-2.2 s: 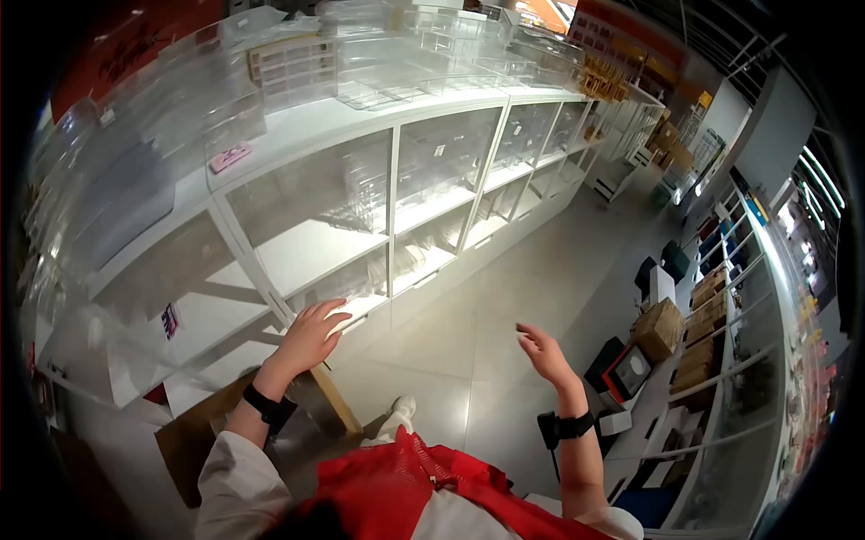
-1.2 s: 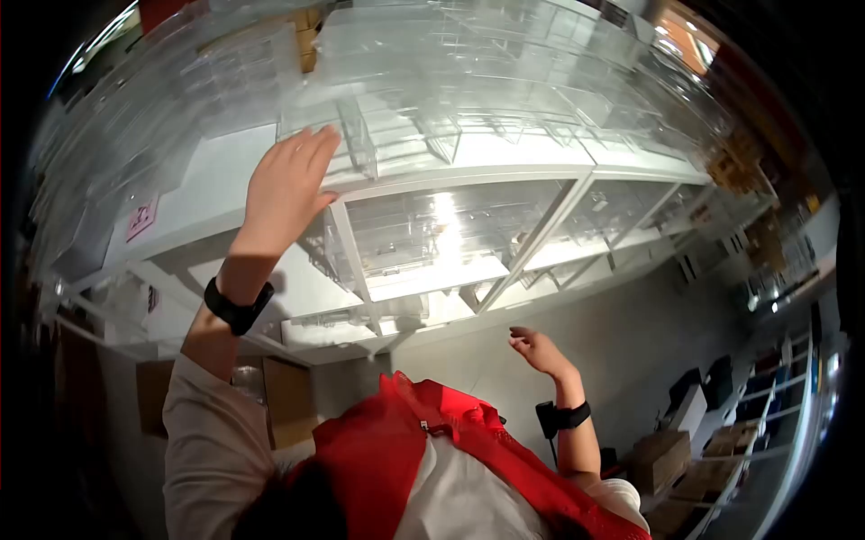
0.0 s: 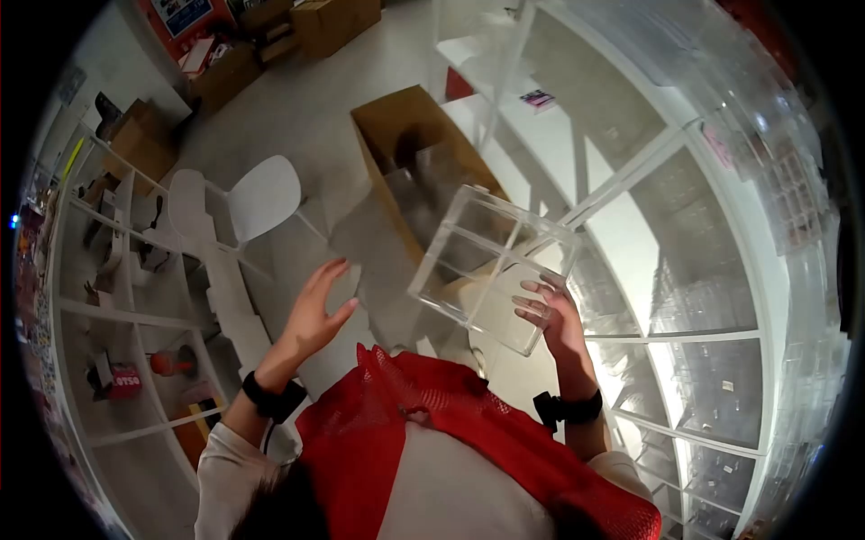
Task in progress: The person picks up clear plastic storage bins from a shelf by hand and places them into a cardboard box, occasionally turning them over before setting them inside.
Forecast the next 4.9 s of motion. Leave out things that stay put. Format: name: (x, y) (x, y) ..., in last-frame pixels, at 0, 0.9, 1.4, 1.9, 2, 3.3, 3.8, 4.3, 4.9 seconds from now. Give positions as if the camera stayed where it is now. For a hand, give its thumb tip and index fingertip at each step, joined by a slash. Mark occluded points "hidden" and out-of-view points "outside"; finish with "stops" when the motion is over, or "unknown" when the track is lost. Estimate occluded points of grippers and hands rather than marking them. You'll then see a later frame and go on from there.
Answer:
clear divided plastic bin: (495, 269) (347, 86) (396, 126) (399, 132) (398, 133) (394, 138) (394, 138) hidden hidden
left hand: (353, 308)/(348, 269) (337, 87)/(343, 69) (367, 101)/(373, 99) (366, 107)/(372, 108) (366, 108)/(372, 108) (370, 100)/(378, 97) (377, 116)/(386, 117) (433, 144)/(439, 146) (599, 339)/(609, 348)
right hand: (548, 296)/(542, 274) (360, 104)/(364, 85) (402, 138)/(412, 128) (398, 139)/(406, 134) (400, 139)/(407, 134) (443, 145)/(456, 140) (372, 379)/(375, 385) (322, 346)/(318, 346) (556, 512)/(560, 517)

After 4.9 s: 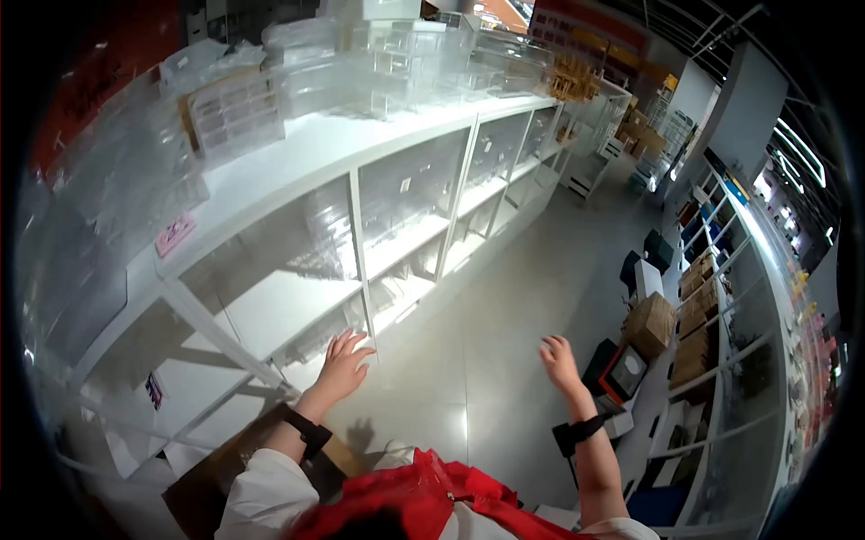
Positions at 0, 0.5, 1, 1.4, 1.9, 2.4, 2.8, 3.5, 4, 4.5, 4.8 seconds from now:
clear divided plastic bin: (408, 40) (408, 40) (408, 40) (408, 40) (409, 45) (406, 43) (399, 48) (428, 55) (444, 258) (362, 441) (318, 481)
left hand: (365, 366)/(372, 354) (398, 73)/(417, 50) (396, 50)/(423, 28) (387, 50)/(421, 28) (417, 44)/(413, 25) (417, 31)/(408, 26) (429, 29)/(417, 23) (453, 56)/(467, 30) (475, 293)/(480, 275) outside outside
right hand: (540, 349)/(545, 338) (531, 295)/(537, 290) (564, 266)/(566, 268) (546, 231)/(546, 231) (541, 233)/(540, 232) (535, 224)/(534, 222) (537, 218)/(535, 217) (520, 193)/(511, 190) (484, 217)/(455, 232) (372, 406)/(376, 421) (313, 461)/(329, 465)

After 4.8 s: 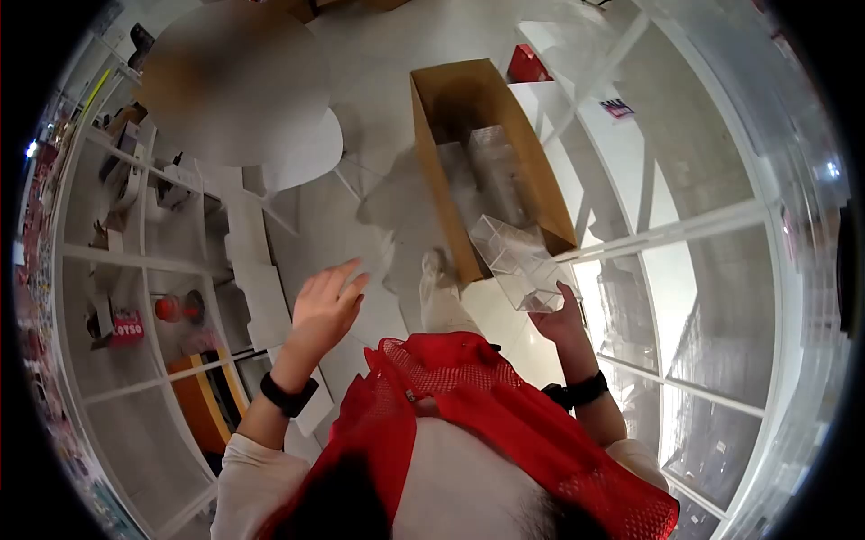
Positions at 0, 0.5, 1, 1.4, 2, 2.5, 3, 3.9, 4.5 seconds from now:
clear divided plastic bin: (519, 263) (484, 100) (453, 97) (470, 119) (470, 124) (475, 116) (475, 116) hidden hidden
left hand: (356, 297)/(363, 276) (376, 60)/(384, 45) (430, 64)/(435, 64) (429, 72)/(436, 73) (426, 75)/(435, 76) (428, 68)/(437, 67) (419, 113)/(429, 115) (732, 377)/(741, 390) unknown
right hand: (559, 281)/(538, 288) (483, 105)/(498, 106) (456, 105)/(466, 97) (455, 123)/(463, 116) (448, 125)/(454, 120) (464, 124)/(474, 121) (422, 377)/(437, 388) (544, 492)/(548, 498) outside

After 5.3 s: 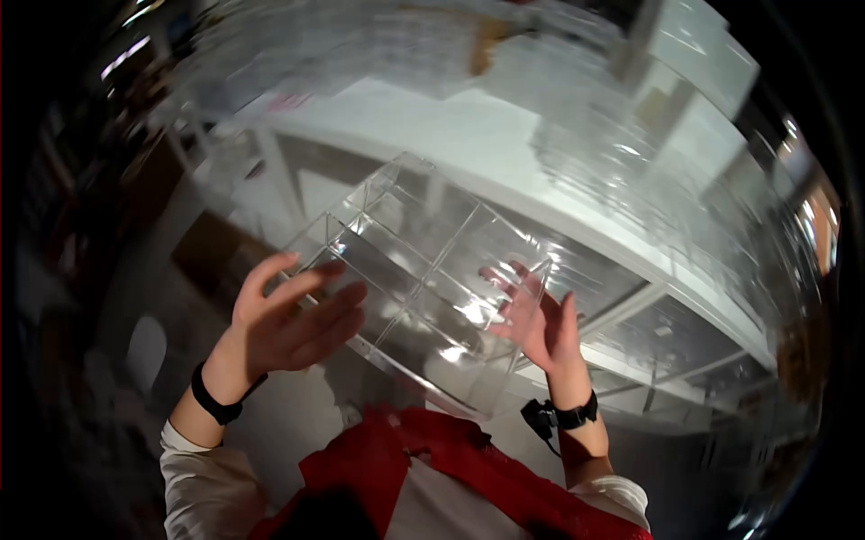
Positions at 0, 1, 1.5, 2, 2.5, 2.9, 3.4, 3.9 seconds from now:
clear divided plastic bin: (416, 283) (200, 272) (185, 254) (204, 249) (233, 264) (239, 269) (221, 256) (217, 249)
left hand: (331, 307)/(352, 312) (137, 318)/(134, 301) (109, 295)/(110, 286) (133, 260)/(135, 255) (160, 260)/(164, 257) (159, 263)/(164, 263) (155, 265)/(159, 264) (150, 268)/(154, 264)
right hand: (569, 291)/(513, 265) (230, 267)/(229, 283) (195, 258)/(195, 275) (205, 258)/(211, 266) (230, 279)/(233, 284) (237, 280)/(235, 285) (221, 260)/(223, 269) (222, 245)/(229, 249)

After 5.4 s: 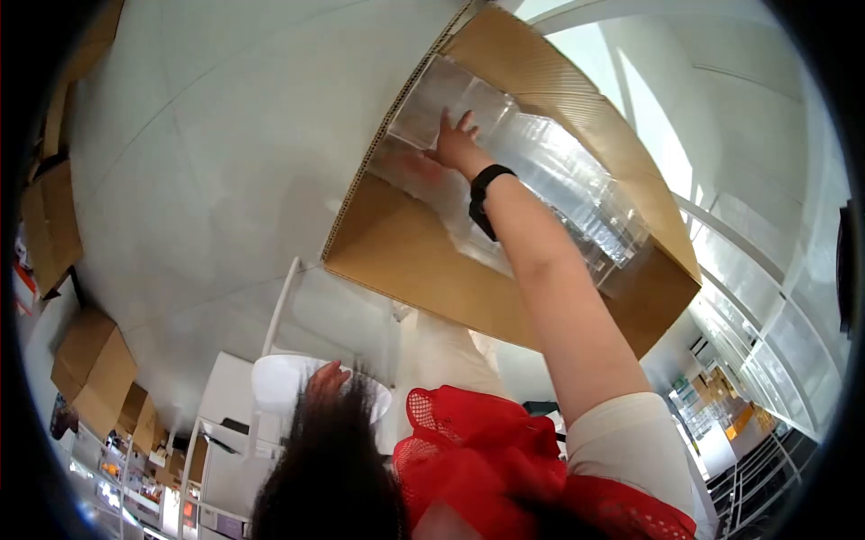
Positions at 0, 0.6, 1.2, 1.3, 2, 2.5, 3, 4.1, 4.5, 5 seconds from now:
clear divided plastic bin: hidden hidden hidden hidden (813, 376) (813, 376) (810, 378) (736, 440) (688, 462) (660, 447)
left hand: (348, 397)/(346, 374) outside (657, 533)/(668, 528) outside outside (760, 497)/(761, 494) (805, 424)/(809, 411) (721, 490)/(727, 476) (684, 516)/(679, 502) (615, 538)/(623, 520)
right hand: (423, 156)/(447, 110) (589, 437)/(618, 403) (585, 501)/(580, 493) (600, 517)/(602, 502) outside (719, 506)/(716, 505) (785, 437)/(792, 434) (744, 456)/(752, 443) (725, 459)/(717, 447) (708, 460)/(692, 459)

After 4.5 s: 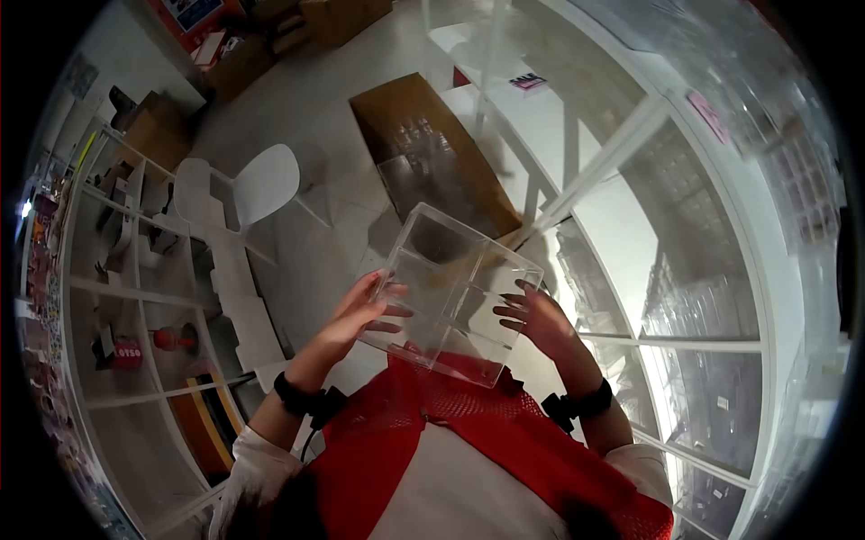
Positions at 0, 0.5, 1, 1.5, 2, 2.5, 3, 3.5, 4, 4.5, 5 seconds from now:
clear divided plastic bin: (450, 294) (400, 190) (401, 118) (378, 127) (378, 143) (377, 151) (381, 135) (385, 135) (385, 135) hidden hidden
left hand: (386, 292)/(393, 272) (307, 158)/(326, 167) (313, 90)/(321, 94) (376, 118)/(382, 113) (380, 145)/(379, 148) (381, 155)/(378, 158) (377, 130)/(378, 133) (336, 90)/(344, 89) (336, 135)/(346, 136) (462, 260)/(482, 267) (687, 361)/(706, 373)
right hand: (533, 290)/(513, 282) (431, 151)/(417, 162) (393, 118)/(411, 116) (375, 141)/(389, 135) (376, 149)/(388, 148) (377, 161)/(384, 163) (406, 143)/(416, 141) (375, 229)/(386, 238) (276, 353)/(277, 358) (414, 478)/(432, 486) (386, 464)/(389, 464)

